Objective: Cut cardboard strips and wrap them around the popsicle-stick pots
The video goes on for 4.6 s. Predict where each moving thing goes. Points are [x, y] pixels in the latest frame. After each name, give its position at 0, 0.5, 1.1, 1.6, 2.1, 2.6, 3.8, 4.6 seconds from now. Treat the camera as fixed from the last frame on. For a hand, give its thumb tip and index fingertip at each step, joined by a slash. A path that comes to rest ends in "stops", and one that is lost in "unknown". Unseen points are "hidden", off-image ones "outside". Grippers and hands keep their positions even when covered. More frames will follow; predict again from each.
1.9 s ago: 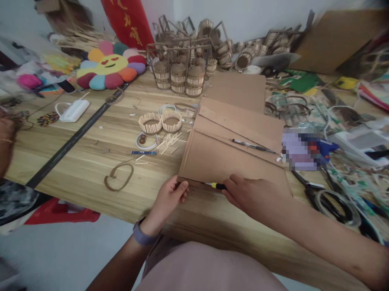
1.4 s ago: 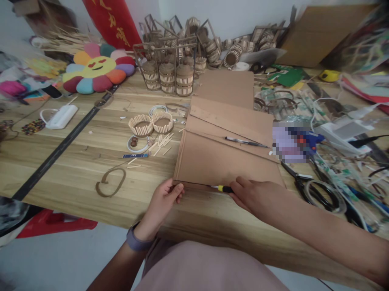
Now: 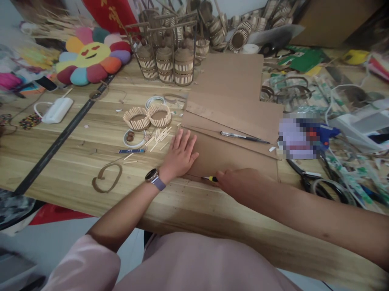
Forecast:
yellow and black utility knife: [215, 179] [246, 189] [239, 187] [272, 201] [311, 214] [260, 166] [280, 163] [280, 163]
left hand: [197, 153]/[194, 137] [197, 154]/[194, 137] [217, 165]/[216, 145] [216, 164]/[214, 146] [215, 164]/[214, 146] [195, 159]/[194, 146] [171, 173]/[170, 155] [167, 178]/[173, 172]
right hand: [232, 183]/[226, 185] [259, 190]/[255, 194] [252, 189]/[250, 193] [285, 203]/[284, 207] [318, 215]/[324, 222] [258, 170]/[260, 157] [275, 197]/[278, 177] [280, 200]/[274, 183]

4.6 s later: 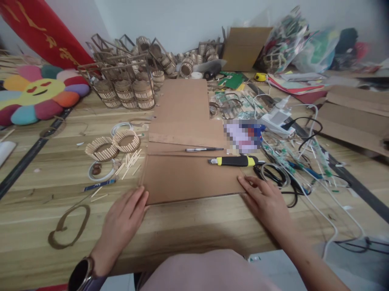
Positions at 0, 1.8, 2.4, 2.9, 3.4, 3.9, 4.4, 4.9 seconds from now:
yellow and black utility knife: [235, 161] [277, 195] [289, 212] [290, 212] [276, 197] [275, 199] [276, 200] [277, 205]
left hand: [143, 202]/[149, 194] [155, 204]/[157, 205] [194, 188]/[196, 180] [208, 201]/[213, 181] [207, 202]/[211, 179] [206, 203]/[211, 183] [204, 214]/[211, 184] [201, 205]/[211, 183]
right hand: [243, 190]/[236, 177] [277, 201]/[269, 199] [283, 203]/[286, 224] [280, 214]/[274, 200] [278, 203]/[267, 189] [281, 204]/[263, 190] [281, 204]/[264, 190] [283, 210]/[264, 195]

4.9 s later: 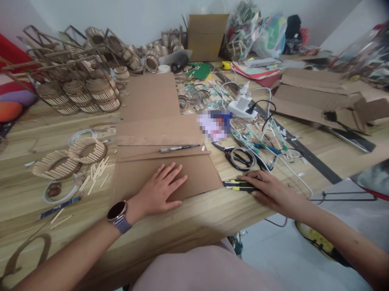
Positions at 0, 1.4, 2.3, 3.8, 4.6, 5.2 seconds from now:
yellow and black utility knife: [244, 186] [241, 194] [241, 187] [205, 212] [200, 216] [184, 222]
brown cardboard sheet: [163, 160] hidden [165, 164] [158, 169] stops
right hand: [251, 189]/[236, 179] [245, 200]/[236, 183] [245, 194]/[238, 178] [213, 219]/[201, 200] [205, 224]/[195, 206] [193, 226]/[181, 214]

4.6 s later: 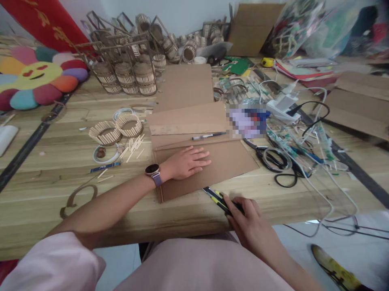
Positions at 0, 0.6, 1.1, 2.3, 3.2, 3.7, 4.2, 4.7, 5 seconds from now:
yellow and black utility knife: [224, 204] [207, 206] [200, 210] [201, 205] [192, 209] [187, 212] [230, 193] [235, 182] [236, 173]
brown cardboard sheet: [196, 149] [196, 149] [196, 149] [196, 149] [206, 153] [203, 150] stops
cardboard strip with blue printed underside: hidden hidden hidden hidden hidden [211, 197] [211, 197] [205, 188] [205, 186]
left hand: [202, 169]/[210, 162] [203, 169]/[210, 162] [202, 168]/[211, 162] [164, 182]/[168, 173] [166, 178]/[163, 176] [166, 179]/[163, 177] [156, 186]/[153, 191] [159, 203]/[162, 197] [160, 201]/[164, 197]
right hand: [229, 212]/[220, 193] [215, 211]/[205, 198] [217, 214]/[200, 202] [209, 210]/[198, 196] [198, 215]/[186, 202] [197, 214]/[184, 206] [223, 199]/[220, 188] [225, 164]/[223, 178] [225, 160]/[227, 168]

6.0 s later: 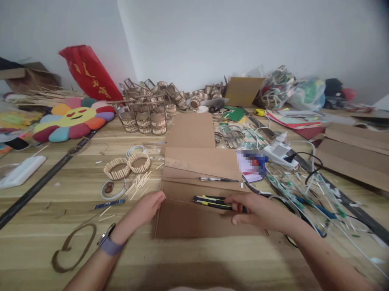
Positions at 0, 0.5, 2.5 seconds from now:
yellow and black utility knife: [220, 203] [221, 204] [228, 189]
brown cardboard sheet: [204, 192] [204, 192] [208, 179]
black and silver pen: [218, 179] [218, 179] [224, 163]
straight cardboard strip: [205, 186] [204, 183] [201, 250]
cardboard strip with blue printed underside: [204, 205] [204, 185] [201, 253]
left hand: [162, 197]/[160, 206] [178, 187]/[184, 180] [160, 201]/[157, 188]
right hand: [231, 216]/[225, 208] [228, 189]/[225, 190] [263, 195]/[263, 193]

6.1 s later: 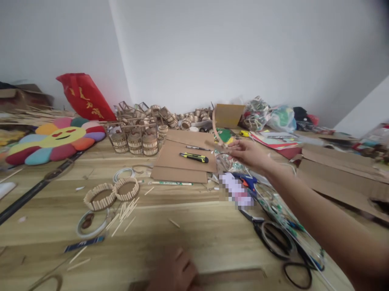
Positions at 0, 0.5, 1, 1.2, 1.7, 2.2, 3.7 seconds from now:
thin curved cardboard strip: [216, 134] [200, 232] [191, 236] [185, 233] [184, 228] [199, 221] [179, 247]
left hand: outside/[195, 283] [172, 230]/[172, 223] [156, 232]/[153, 229] [156, 237]/[150, 232] [153, 238]/[150, 236] [144, 234]/[138, 232] [149, 241]/[150, 238]
right hand: [223, 152]/[228, 148] [195, 240]/[194, 231] [209, 240]/[200, 240] [211, 240]/[201, 240] [211, 230]/[214, 234] [213, 214]/[217, 220] [198, 237]/[198, 240]

